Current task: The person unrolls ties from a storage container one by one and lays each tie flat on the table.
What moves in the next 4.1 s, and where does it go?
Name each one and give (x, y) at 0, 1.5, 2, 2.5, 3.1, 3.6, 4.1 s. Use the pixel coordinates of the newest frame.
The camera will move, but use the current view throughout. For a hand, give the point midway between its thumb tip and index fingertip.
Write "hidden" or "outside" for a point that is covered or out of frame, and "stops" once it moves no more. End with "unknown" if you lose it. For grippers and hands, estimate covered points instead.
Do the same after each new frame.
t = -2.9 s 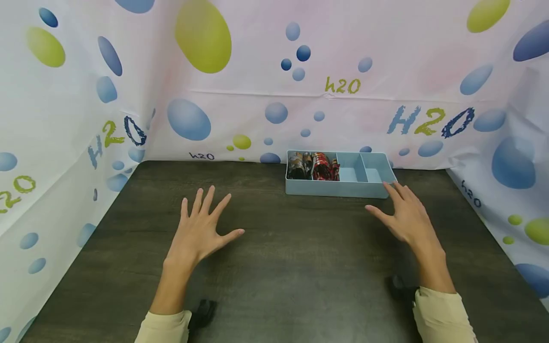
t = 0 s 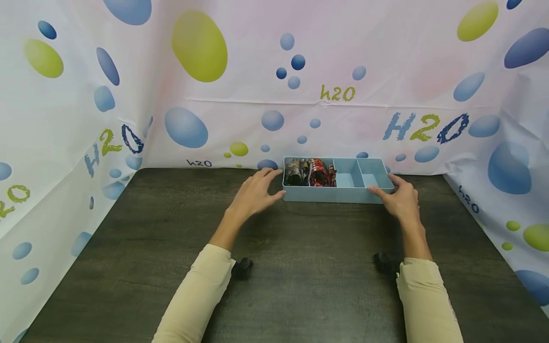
left hand: (283, 181) (299, 169) (307, 170) (304, 170) stops

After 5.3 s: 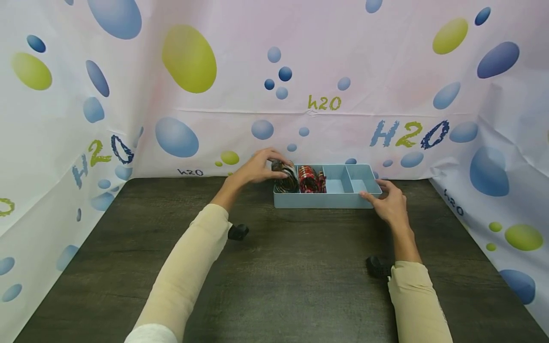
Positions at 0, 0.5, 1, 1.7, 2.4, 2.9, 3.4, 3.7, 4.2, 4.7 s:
brown and gray floral tie: (287, 178) (284, 176) (280, 176) (280, 189) (279, 199) (280, 211) (281, 218) stops
left hand: (288, 171) (282, 169) (277, 170) (275, 183) (275, 195) (277, 207) (278, 215) stops
right hand: (371, 186) (371, 186) (371, 186) (371, 186) (371, 186) (371, 186) (371, 186) (371, 185) (368, 178) (311, 198)

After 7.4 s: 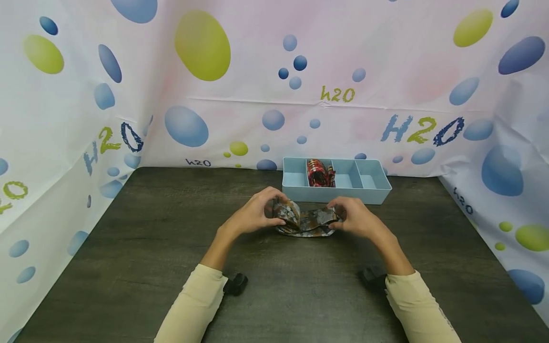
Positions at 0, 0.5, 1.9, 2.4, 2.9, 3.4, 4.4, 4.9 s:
brown and gray floral tie: (303, 220) (305, 223) (304, 222) (304, 223) (300, 223) (295, 223) (286, 223) (284, 223)
left hand: (285, 213) (283, 213) (286, 215) (289, 214) (281, 208) (264, 203) (243, 210) (243, 212)

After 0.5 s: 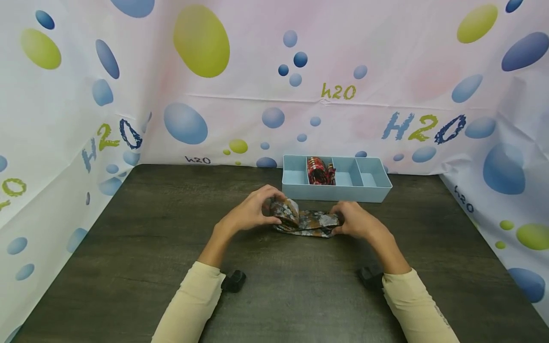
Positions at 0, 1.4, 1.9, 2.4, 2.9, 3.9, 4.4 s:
brown and gray floral tie: (305, 221) (303, 221) (304, 221) (300, 221) (294, 222) (286, 221) (284, 221)
left hand: (282, 211) (286, 213) (289, 213) (281, 206) (263, 201) (242, 208) (242, 210)

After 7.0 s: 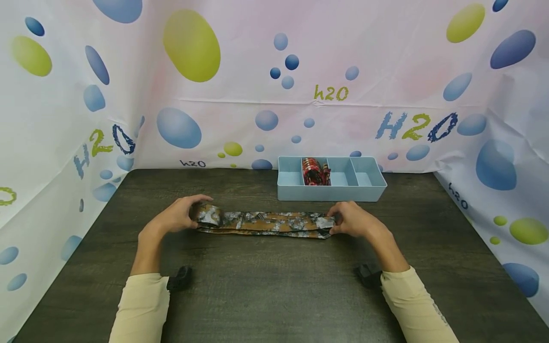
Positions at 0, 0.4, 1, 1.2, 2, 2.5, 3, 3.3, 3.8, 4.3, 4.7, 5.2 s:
brown and gray floral tie: (266, 223) (265, 223) (264, 223) (267, 222) (298, 219) (298, 220) (300, 220) (300, 220) (300, 220) (294, 221) (288, 221) (286, 220)
left hand: (205, 213) (205, 214) (200, 213) (202, 209) (233, 208) (236, 212) (246, 209) (246, 210) (245, 209) (232, 207) (221, 208) (214, 211)
right hand: (328, 225) (328, 226) (329, 224) (333, 220) (366, 216) (366, 222) stops

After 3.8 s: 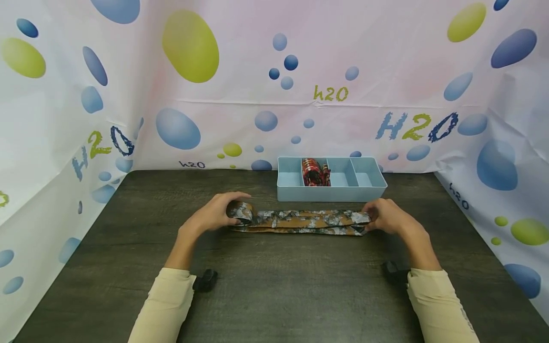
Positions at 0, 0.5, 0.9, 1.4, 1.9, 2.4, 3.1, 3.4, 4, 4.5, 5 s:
brown and gray floral tie: (299, 221) (294, 222) (288, 222) (286, 221) (286, 221) (286, 222) (288, 221) (288, 221) (286, 222) (279, 222) (277, 221)
left hand: (244, 210) (231, 208) (220, 209) (213, 212) (214, 213) (215, 213) (223, 214) (223, 214) (216, 209) (202, 205) (193, 215)

